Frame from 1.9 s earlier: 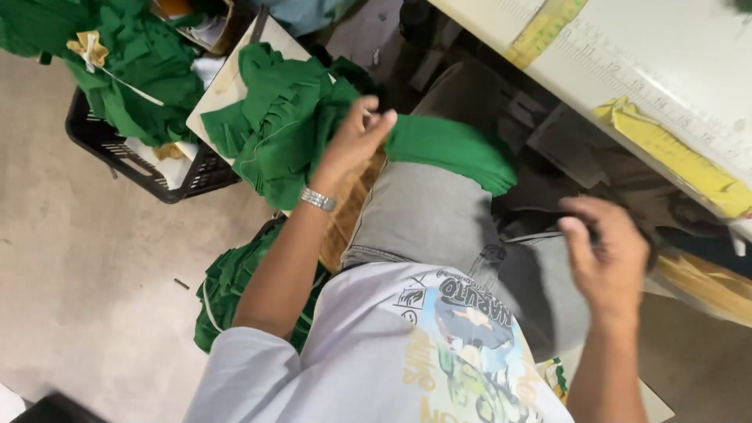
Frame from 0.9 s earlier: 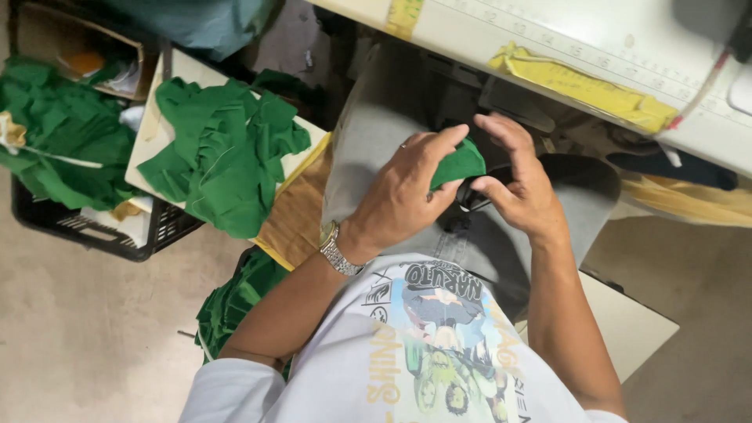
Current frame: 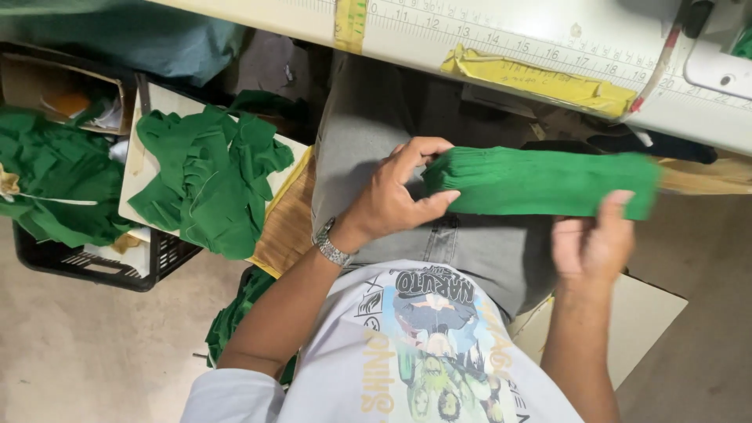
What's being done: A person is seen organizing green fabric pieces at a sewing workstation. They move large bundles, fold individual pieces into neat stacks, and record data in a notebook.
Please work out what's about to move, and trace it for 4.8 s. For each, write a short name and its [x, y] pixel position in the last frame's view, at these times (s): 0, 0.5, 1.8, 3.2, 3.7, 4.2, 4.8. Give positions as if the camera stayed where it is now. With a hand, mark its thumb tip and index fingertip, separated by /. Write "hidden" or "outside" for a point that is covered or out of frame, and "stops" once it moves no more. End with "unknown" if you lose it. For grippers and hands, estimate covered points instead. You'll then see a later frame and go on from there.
stack of green fabric strips: [538, 183] [498, 197] [499, 219] [489, 222] [491, 216] [487, 215] [480, 214]
left hand: [453, 198]/[453, 150] [500, 221]/[524, 170] [493, 219]/[502, 187] [476, 235]/[488, 185] [479, 217]/[489, 176] [478, 223]/[493, 182] [473, 229]/[499, 184]
right hand: [619, 192]/[617, 168] [478, 226]/[481, 178] [486, 222]/[498, 202] [489, 209]/[490, 200] [488, 215]/[493, 206] [485, 215]/[491, 204] [477, 209]/[484, 196]

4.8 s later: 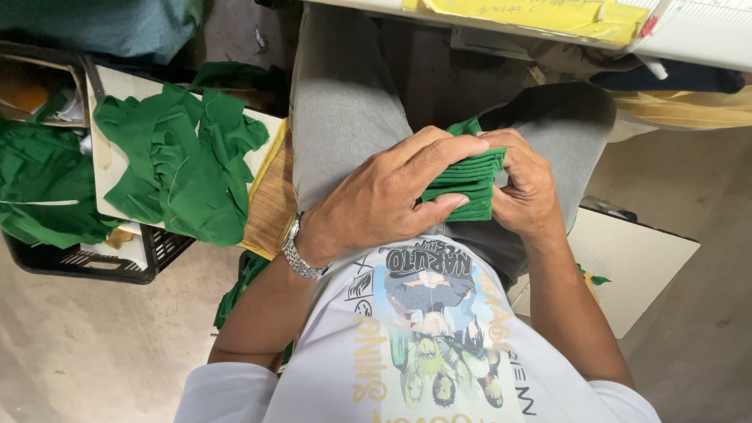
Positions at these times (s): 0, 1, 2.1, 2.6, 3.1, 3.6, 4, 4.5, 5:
stack of green fabric strips: [468, 181] [462, 152] hidden hidden [501, 80] [488, 127] [521, 125] [547, 136] [538, 138]
left hand: [458, 200]/[483, 146] [438, 230]/[458, 133] [272, 363]/[273, 359] [269, 324]/[262, 322] [272, 324]/[268, 324] [471, 173]/[463, 137] [502, 158]/[499, 126] [539, 165]/[537, 134] [519, 166]/[553, 89]

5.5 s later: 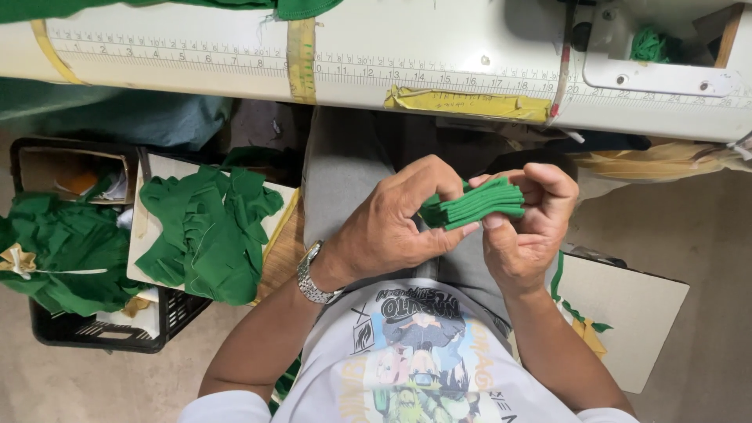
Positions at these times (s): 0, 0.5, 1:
stack of green fabric strips: [477, 203] [499, 190] [415, 68]
left hand: [474, 231]/[465, 202] [490, 214]/[501, 186] outside
right hand: [487, 215]/[535, 175] [473, 204]/[461, 196] [501, 169]/[505, 147]

